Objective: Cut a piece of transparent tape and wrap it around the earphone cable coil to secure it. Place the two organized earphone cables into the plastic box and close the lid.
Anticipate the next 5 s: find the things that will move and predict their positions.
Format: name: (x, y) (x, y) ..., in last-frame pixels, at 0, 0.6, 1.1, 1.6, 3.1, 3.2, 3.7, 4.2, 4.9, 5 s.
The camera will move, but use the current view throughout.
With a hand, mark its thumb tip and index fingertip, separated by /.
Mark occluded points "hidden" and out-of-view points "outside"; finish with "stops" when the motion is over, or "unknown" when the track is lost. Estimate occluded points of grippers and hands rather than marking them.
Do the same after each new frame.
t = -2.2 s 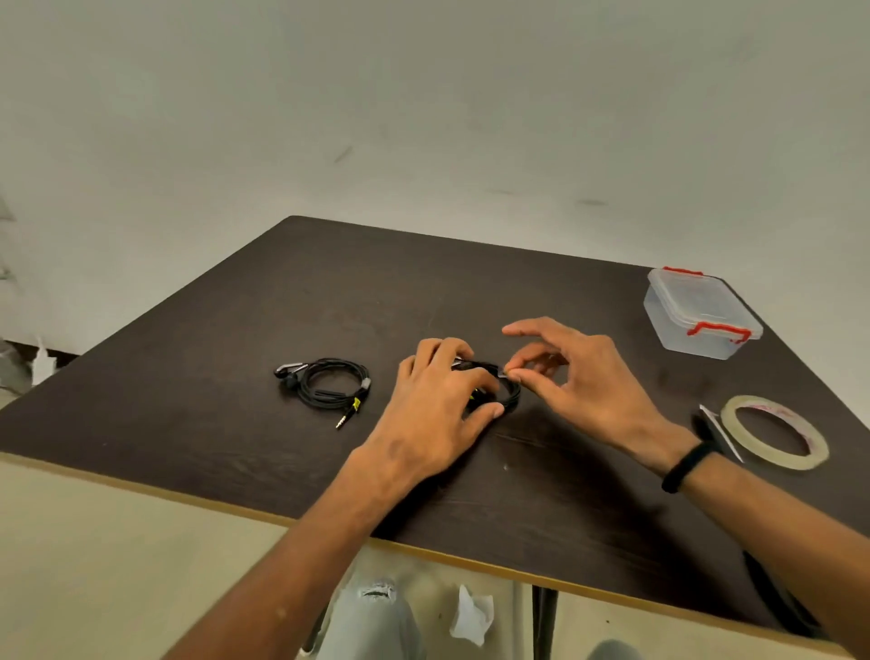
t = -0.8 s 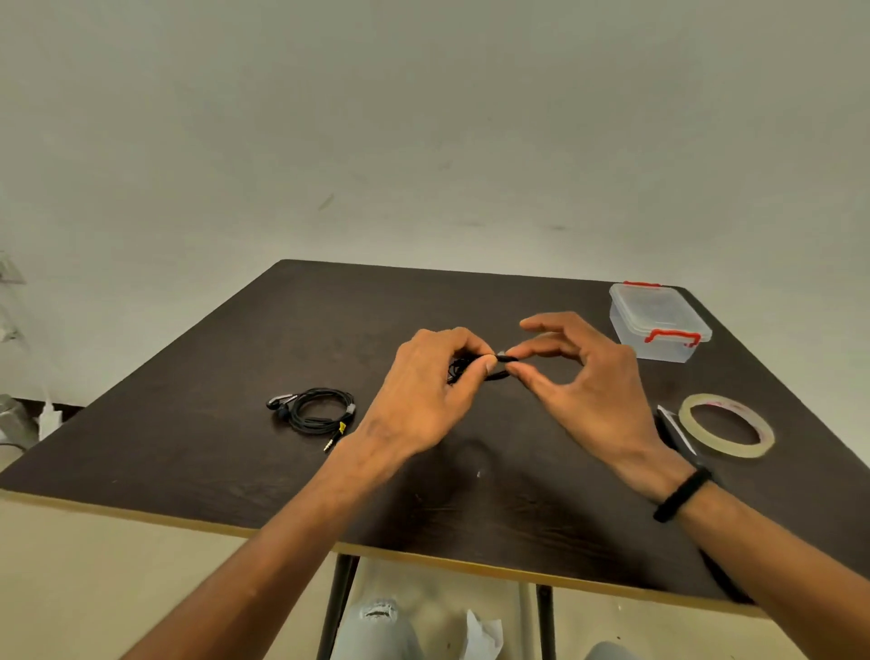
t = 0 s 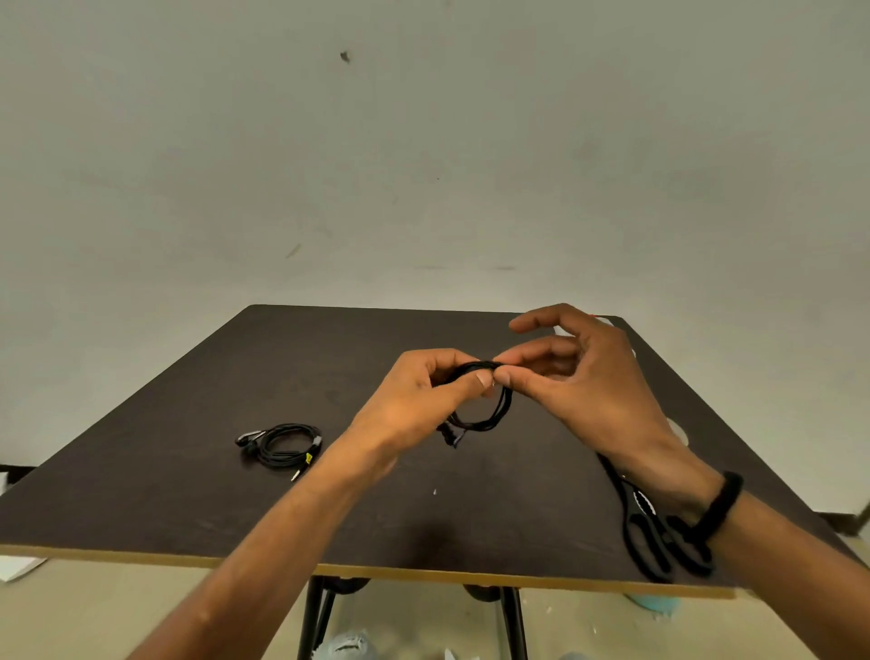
coiled black earphone cable: (477, 397) (492, 419) (492, 430) (490, 441) (413, 414) (401, 400) (318, 376) (312, 404) stops
clear plastic box with red latches: (612, 335) (612, 335) (612, 335) (612, 335) (612, 335) (612, 335) (612, 335) (612, 335) (594, 355) (594, 355)
left hand: (487, 373)/(495, 381) (497, 412)/(501, 401) (500, 401)/(494, 392) (490, 397)/(496, 387) (379, 393)/(366, 370) (331, 384)/(323, 367) (236, 419)/(235, 406) (370, 354)/(374, 343) (581, 345)/(556, 337) (581, 347)/(553, 339)
right hand: (498, 371)/(513, 327) (510, 384)/(525, 350) (507, 395)/(523, 360) (504, 405)/(515, 370) (420, 405)/(429, 391) (403, 393)/(413, 378) (318, 388)/(317, 373) (403, 373)/(395, 354) (603, 345)/(619, 364) (602, 348)/(612, 365)

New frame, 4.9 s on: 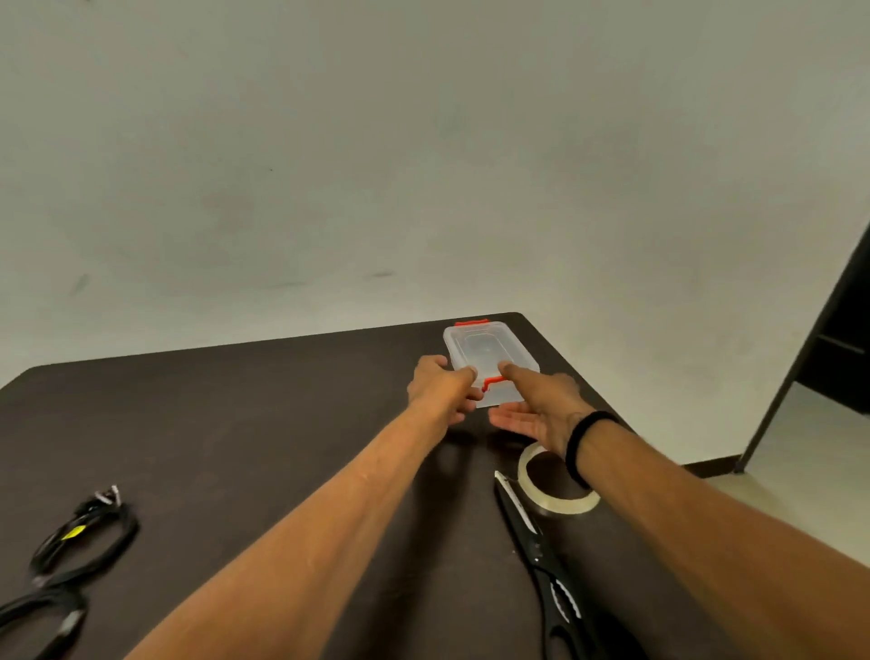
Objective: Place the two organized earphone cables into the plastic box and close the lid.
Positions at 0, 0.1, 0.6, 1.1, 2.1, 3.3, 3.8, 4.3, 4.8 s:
coiled black earphone cable: (38, 626) (38, 626) (38, 626) (38, 626) (38, 626) (38, 626) (38, 626) (38, 626) (28, 641)
clear plastic box with red latches: (491, 376) (491, 374) (418, 403) (323, 475) (315, 555) stops
clear plastic lid: (489, 350) (489, 350) (425, 375) (318, 437) (309, 519) (269, 362) (214, 412) (178, 450) (167, 450)
left hand: (472, 368)/(444, 359) (473, 371)/(442, 361) (350, 356)/(342, 365) (220, 437)/(223, 489) (183, 527)/(199, 524) (147, 348)/(168, 387) (124, 418)/(129, 442) (78, 471)/(91, 463) outside
right hand: (498, 365)/(519, 381) (497, 367)/(512, 383) (471, 394)/(473, 393) (381, 417)/(380, 425) (400, 475)/(395, 506) (344, 290)/(352, 333) (280, 411)/(287, 409) (235, 438)/(263, 439) (108, 546)/(85, 559)

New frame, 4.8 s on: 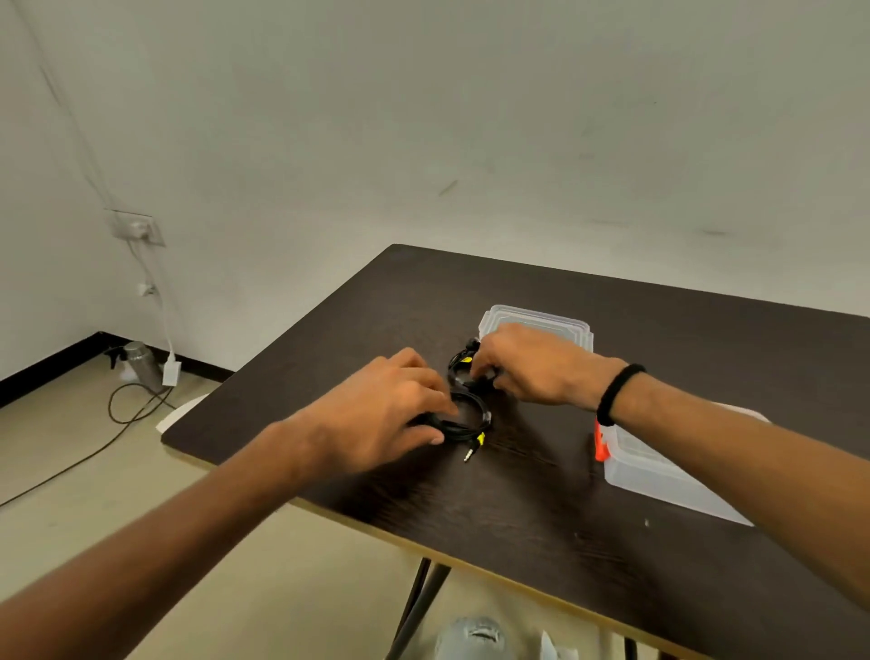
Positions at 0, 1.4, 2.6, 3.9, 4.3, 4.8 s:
coiled black earphone cable: (468, 367) (533, 337) (717, 432) (706, 461) stops
coiled black earphone cable: (458, 418) (482, 374) (683, 453) (649, 450) stops
clear plastic lid: (538, 325) (538, 325) (538, 325) (542, 337) (647, 310) (723, 397)
left hand: (448, 435)/(464, 409) (469, 358)/(469, 358) (668, 439)/(672, 440) (489, 322)/(481, 330) (567, 284)/(567, 303) (624, 358)/(627, 393)
right hand: (504, 380)/(486, 383) (563, 337)/(555, 341) (763, 452)/(755, 444) (604, 339)/(601, 343) (737, 326)/(726, 315) (826, 392)/(819, 419)

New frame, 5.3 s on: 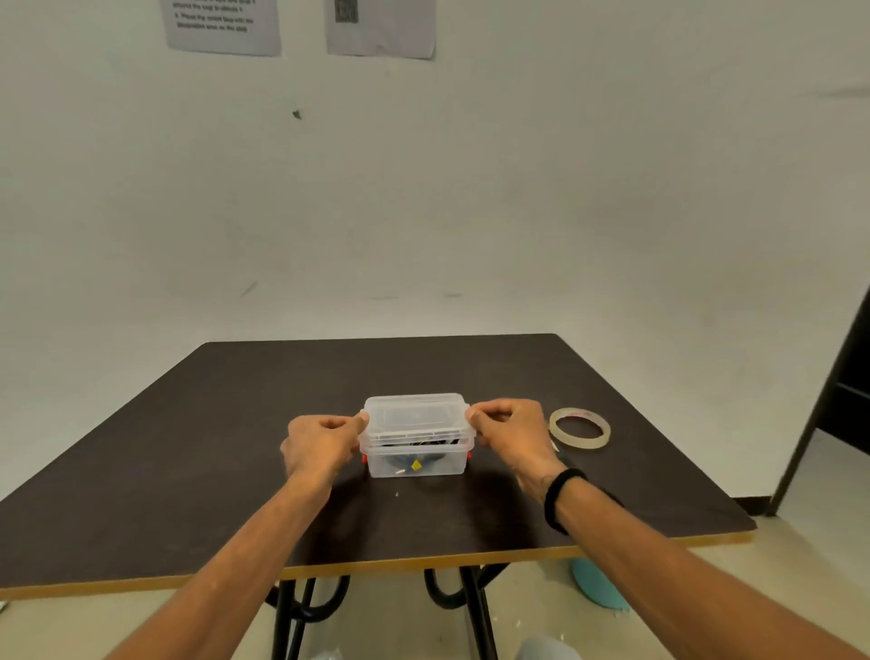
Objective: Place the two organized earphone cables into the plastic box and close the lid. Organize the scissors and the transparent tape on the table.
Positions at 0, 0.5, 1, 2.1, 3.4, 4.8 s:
clear plastic box with red latches: (417, 450) (417, 449) (417, 450) (418, 449) (395, 337) (395, 337)
clear plastic lid: (416, 415) (417, 414) (417, 418) (417, 421) (395, 323) (395, 323)
roll of transparent tape: (579, 427) (579, 427) (579, 427) (579, 427) (579, 427) (546, 434)
black scissors: (584, 505) (584, 505) (584, 505) (584, 505) (584, 505) (559, 493)
left hand: (365, 415)/(362, 425) (376, 425)/(364, 439) (373, 429)/(365, 434) (371, 423)/(359, 420) (388, 318)/(383, 312) (557, 443)/(534, 408)
right hand: (470, 415)/(468, 413) (467, 420)/(469, 422) (468, 432)/(472, 426) (468, 424)/(476, 422) (421, 317)/(428, 317) (571, 477)/(577, 467)

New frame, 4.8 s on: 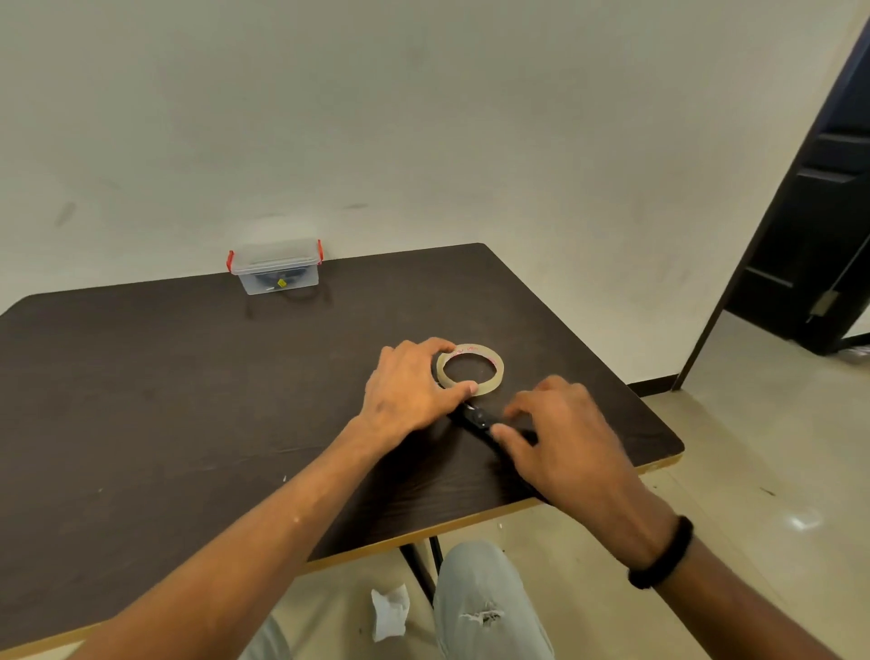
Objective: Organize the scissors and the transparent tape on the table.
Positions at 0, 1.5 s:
roll of transparent tape: (469, 369) (486, 351)
black scissors: (487, 426) (557, 360)
left hand: (478, 384)/(452, 344) (504, 370)/(456, 293)
right hand: (493, 427)/(500, 412) (562, 366)/(573, 361)

